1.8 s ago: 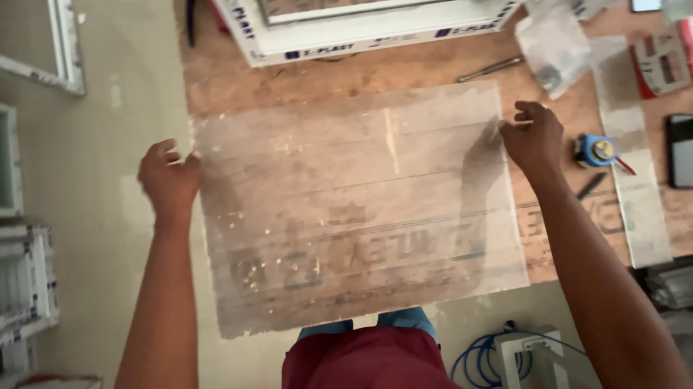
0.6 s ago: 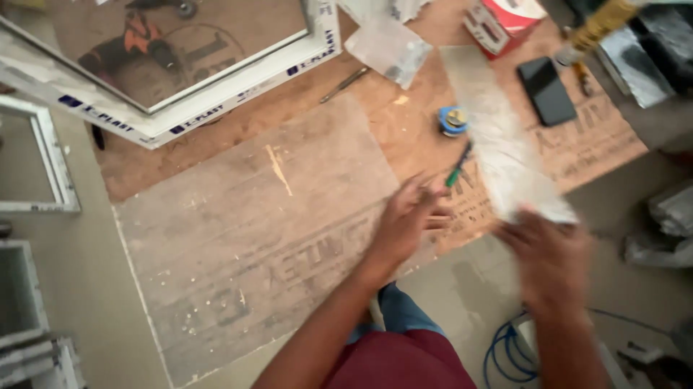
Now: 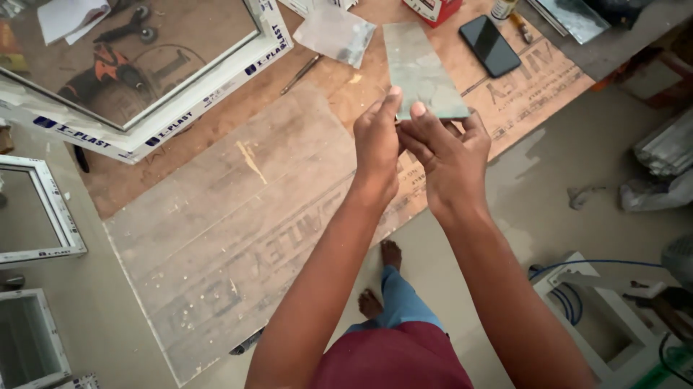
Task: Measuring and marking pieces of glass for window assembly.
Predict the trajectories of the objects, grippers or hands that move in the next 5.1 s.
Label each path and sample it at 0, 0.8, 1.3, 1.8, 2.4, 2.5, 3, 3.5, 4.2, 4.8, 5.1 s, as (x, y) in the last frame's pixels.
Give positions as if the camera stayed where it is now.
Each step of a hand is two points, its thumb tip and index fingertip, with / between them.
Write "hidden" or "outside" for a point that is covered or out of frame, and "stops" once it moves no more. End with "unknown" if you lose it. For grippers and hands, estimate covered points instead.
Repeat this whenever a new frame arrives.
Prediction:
narrow frosted glass strip: (419, 70) (407, 93) (316, 202) (253, 234) (253, 223) (251, 224) (249, 218) (248, 214) (250, 213) stops
left hand: (392, 90)/(411, 95) (417, 131)/(419, 146) (317, 168)/(259, 149) (263, 190)/(205, 182) (264, 184)/(218, 174) (266, 181)/(218, 172) (268, 179)/(220, 169) (265, 181)/(223, 170) (266, 182)/(225, 171) stops
right hand: (420, 108)/(432, 105) (447, 145)/(439, 136) (386, 300)/(385, 280) (324, 314)/(322, 296) (316, 305)/(316, 288) (315, 305)/(315, 286) (325, 294)/(321, 296) (325, 290)/(324, 293) (327, 289)/(327, 294) stops

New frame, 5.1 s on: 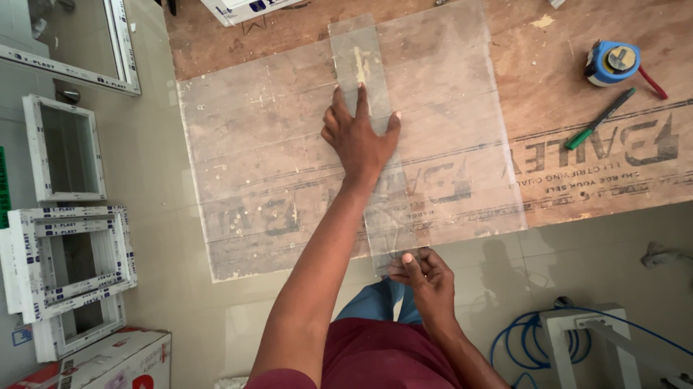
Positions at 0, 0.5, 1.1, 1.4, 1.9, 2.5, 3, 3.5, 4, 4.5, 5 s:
left hand: (396, 118)/(363, 88) (396, 119)/(362, 89) (396, 119)/(364, 88) (397, 119)/(365, 89) (397, 118)/(365, 87) (396, 118)/(363, 88) (400, 115)/(357, 83) (437, 141)/(402, 94) (533, 119)/(508, 69) (508, 165)/(502, 80) (557, 195)/(558, 112)
right hand: (408, 256)/(403, 259) (407, 255)/(402, 257) (408, 255)/(403, 259) (408, 255)/(403, 258) (408, 255)/(402, 258) (408, 253)/(404, 258) (425, 263)/(421, 262) (536, 263)/(529, 258) (673, 161)/(665, 157) outside outside

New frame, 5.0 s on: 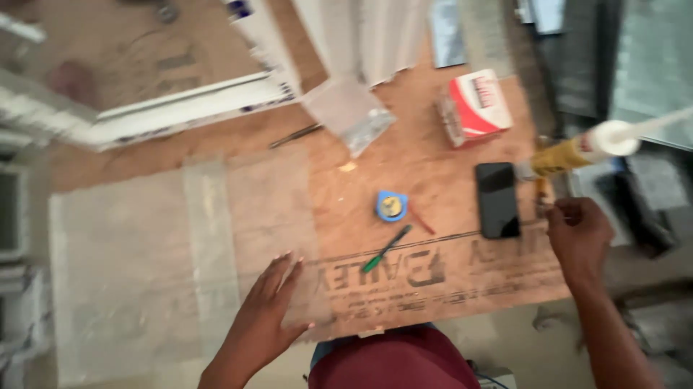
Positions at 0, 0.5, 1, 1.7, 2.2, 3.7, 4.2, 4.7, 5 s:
narrow frosted glass strip: (212, 259) (212, 259) (212, 259) (212, 259) (232, 275) (217, 262) (233, 256) (240, 255) (244, 254)
metal rod with dark swab tip: hidden hidden hidden hidden hidden (577, 132) (525, 234) (473, 340) (315, 306)
left hand: (309, 325)/(298, 258) outside/(304, 387) outside outside (234, 326)/(218, 261) (234, 297)/(217, 230) (241, 300)/(224, 228) (245, 300)/(227, 229) (246, 289)/(228, 229)
right hand: (554, 207)/(560, 205) (370, 298)/(375, 288) (261, 364)/(266, 346) outside/(244, 366) outside/(326, 371) (550, 153)/(561, 145) unknown

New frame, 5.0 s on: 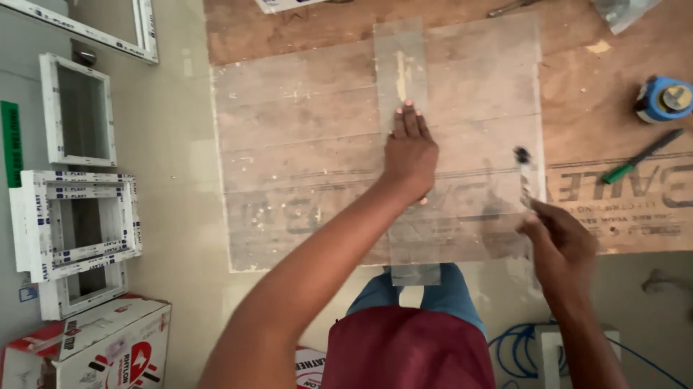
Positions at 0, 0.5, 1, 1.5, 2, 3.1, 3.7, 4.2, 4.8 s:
metal rod with dark swab tip: (530, 216) (447, 110) (432, 80) (437, 136) (446, 241) (450, 280) (439, 160) (434, 64) (459, 301)
left hand: (417, 188)/(416, 112) (421, 161)/(415, 118) (419, 165)/(415, 118) (420, 181)/(420, 113) (416, 181)/(413, 108) (415, 182)/(416, 107) (418, 171)/(416, 109) (414, 176)/(415, 107) (415, 158)/(416, 104)
right hand: (535, 218)/(537, 202) (443, 110)/(446, 90) (434, 89)/(434, 68) (441, 143)/(443, 123) (451, 253)/(451, 231) (450, 292)/(449, 269) (450, 173)/(441, 150) (439, 76)/(434, 57) (467, 320)/(460, 298)

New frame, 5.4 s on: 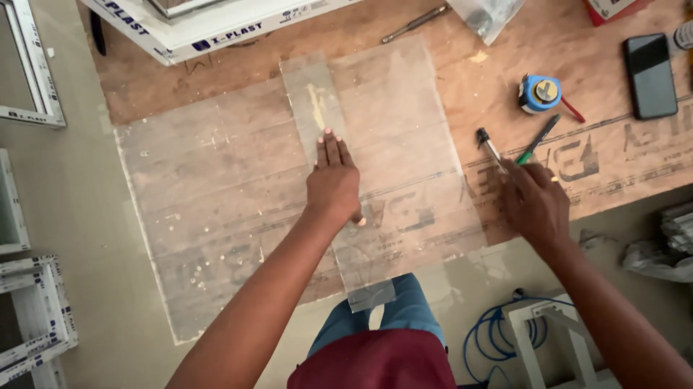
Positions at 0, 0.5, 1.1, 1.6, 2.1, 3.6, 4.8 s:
narrow frosted glass strip: (337, 182) (336, 180) (338, 182) (338, 186) (336, 188) (351, 181) (350, 178)
metal rod with dark swab tip: (505, 173) (466, 198) stops
pen-style metal glass cutter: (416, 23) (416, 23) (441, 18) (446, 67) (407, 104) (342, 82) (343, 82)
left hand: (358, 225)/(335, 139) (356, 222)/(334, 139) (345, 201)/(337, 143) (348, 189)/(337, 147) (350, 195)/(335, 149) (359, 199)/(346, 152) (358, 200)/(346, 152)
right hand: (507, 179)/(506, 161) (520, 116)/(516, 98) (455, 26)/(446, 20) (446, 64)/(440, 61) (418, 86)/(403, 89) (334, 72)/(335, 80) (340, 75)/(340, 81)

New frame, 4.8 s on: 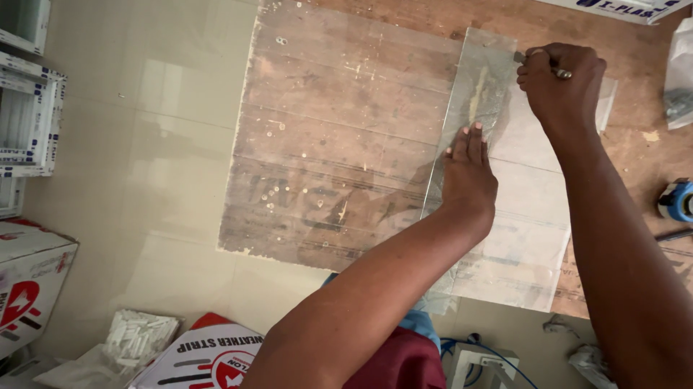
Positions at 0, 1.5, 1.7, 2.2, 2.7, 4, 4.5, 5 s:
narrow frosted glass strip: (467, 168) (464, 160) (462, 166) (466, 164) (466, 164) (465, 165) (470, 174) (477, 181)
pen-style metal glass cutter: (544, 66) (525, 156) (521, 176) (516, 229) (502, 273) (508, 375) (478, 327) (518, 341)
left hand: (463, 194)/(478, 139) (471, 173)/(485, 130) (476, 174)/(488, 128) (480, 190)/(491, 129) (472, 181)/(491, 129) (472, 178)/(489, 125) (458, 224)/(495, 140) (468, 211)/(457, 183)
right hand: (540, 55)/(527, 61) (520, 139)/(514, 137) (517, 159)/(511, 155) (509, 204)/(500, 200) (496, 258)/(492, 242) (492, 352)/(490, 331) (455, 314)/(472, 313) (489, 328)/(509, 326)

